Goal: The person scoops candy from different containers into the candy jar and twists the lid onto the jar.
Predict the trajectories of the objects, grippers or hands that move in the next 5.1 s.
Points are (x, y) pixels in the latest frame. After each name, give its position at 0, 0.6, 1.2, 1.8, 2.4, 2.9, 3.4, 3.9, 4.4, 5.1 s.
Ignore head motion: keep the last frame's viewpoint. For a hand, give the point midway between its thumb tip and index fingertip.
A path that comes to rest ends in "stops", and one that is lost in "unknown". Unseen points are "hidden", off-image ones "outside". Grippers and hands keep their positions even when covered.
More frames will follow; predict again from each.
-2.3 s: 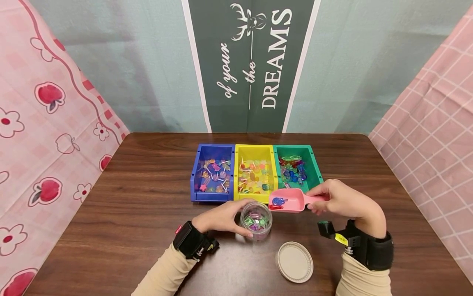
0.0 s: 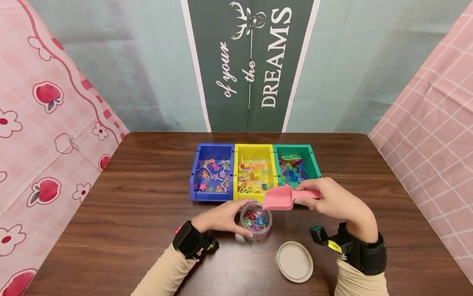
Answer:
pink plastic scoop: (282, 198) (297, 183) (299, 185) (298, 185) (292, 183) (292, 183) (292, 182) (293, 181) (296, 183) (297, 183)
right hand: (301, 203) (315, 188) (320, 189) (318, 183) (306, 176) (303, 176) unknown

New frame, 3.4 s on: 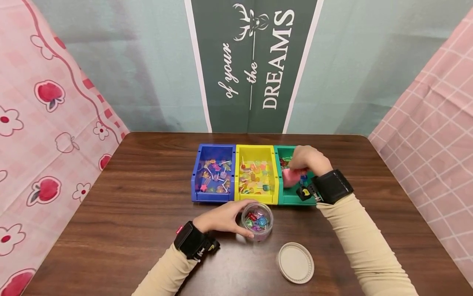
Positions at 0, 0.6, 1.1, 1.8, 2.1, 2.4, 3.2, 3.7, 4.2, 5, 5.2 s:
pink plastic scoop: (294, 183) (295, 182) (298, 184) (299, 184) (299, 184) (298, 184) (296, 182) (298, 181) (299, 181) (301, 176) (302, 175)
scoopful of blue and yellow candies: hidden hidden hidden (287, 182) (287, 182) (287, 181) (289, 181) (291, 181) (291, 181) (292, 175) (294, 174)

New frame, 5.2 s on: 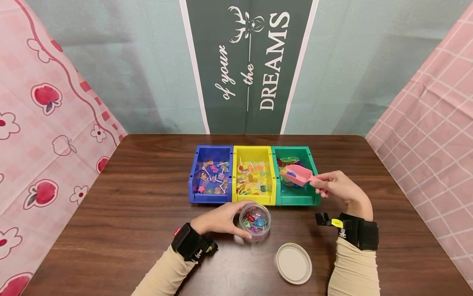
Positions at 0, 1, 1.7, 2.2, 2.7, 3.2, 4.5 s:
pink plastic scoop: (299, 175) (300, 177) (290, 192) (280, 205) (278, 206) (276, 207) (297, 182)
scoopful of blue and yellow candies: (290, 174) (291, 176) (280, 195) (270, 211) (269, 212) (267, 212) hidden
right hand: (317, 184) (320, 187) (312, 202) (301, 212) unknown

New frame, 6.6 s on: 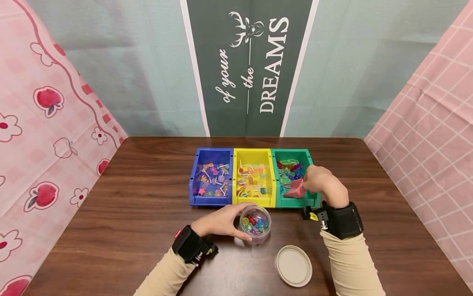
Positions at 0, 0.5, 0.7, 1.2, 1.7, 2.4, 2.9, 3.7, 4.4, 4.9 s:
pink plastic scoop: (296, 189) (293, 189) (292, 189) (292, 188) (292, 186) (291, 182) (293, 181) (298, 179) (300, 179) (302, 182)
right hand: (312, 190) (306, 195) (306, 195) (308, 197) (305, 198) (304, 194) (306, 193) (313, 189) (318, 190) (320, 193)

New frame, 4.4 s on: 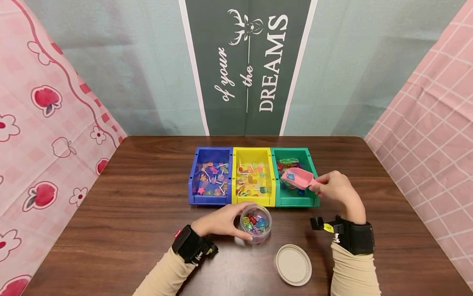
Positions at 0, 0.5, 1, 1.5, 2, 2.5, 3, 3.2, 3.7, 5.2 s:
pink plastic scoop: (299, 178) (301, 181) (300, 188) (294, 197) (284, 205) (282, 206) (281, 209) (281, 210) (281, 211) (302, 185)
scoopful of light blue candies: (290, 176) (291, 179) (289, 187) (282, 199) (273, 210) (271, 212) (270, 214) (269, 217) hidden hidden
right hand: (318, 189) (319, 192) (321, 198) (315, 207) (303, 213) (300, 213) (299, 215) (299, 215) (299, 215) (320, 192)

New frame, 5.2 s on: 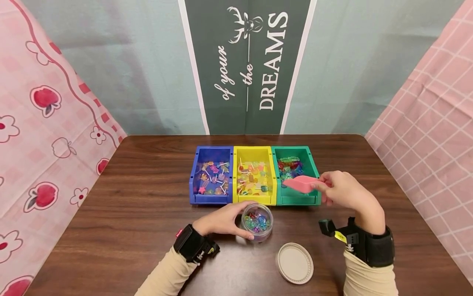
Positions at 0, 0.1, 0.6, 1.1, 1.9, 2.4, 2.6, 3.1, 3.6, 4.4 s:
right hand: (321, 190) (322, 190) (327, 190) (320, 185) (316, 183) (318, 187) (316, 186) (311, 185) (313, 187) (308, 191)

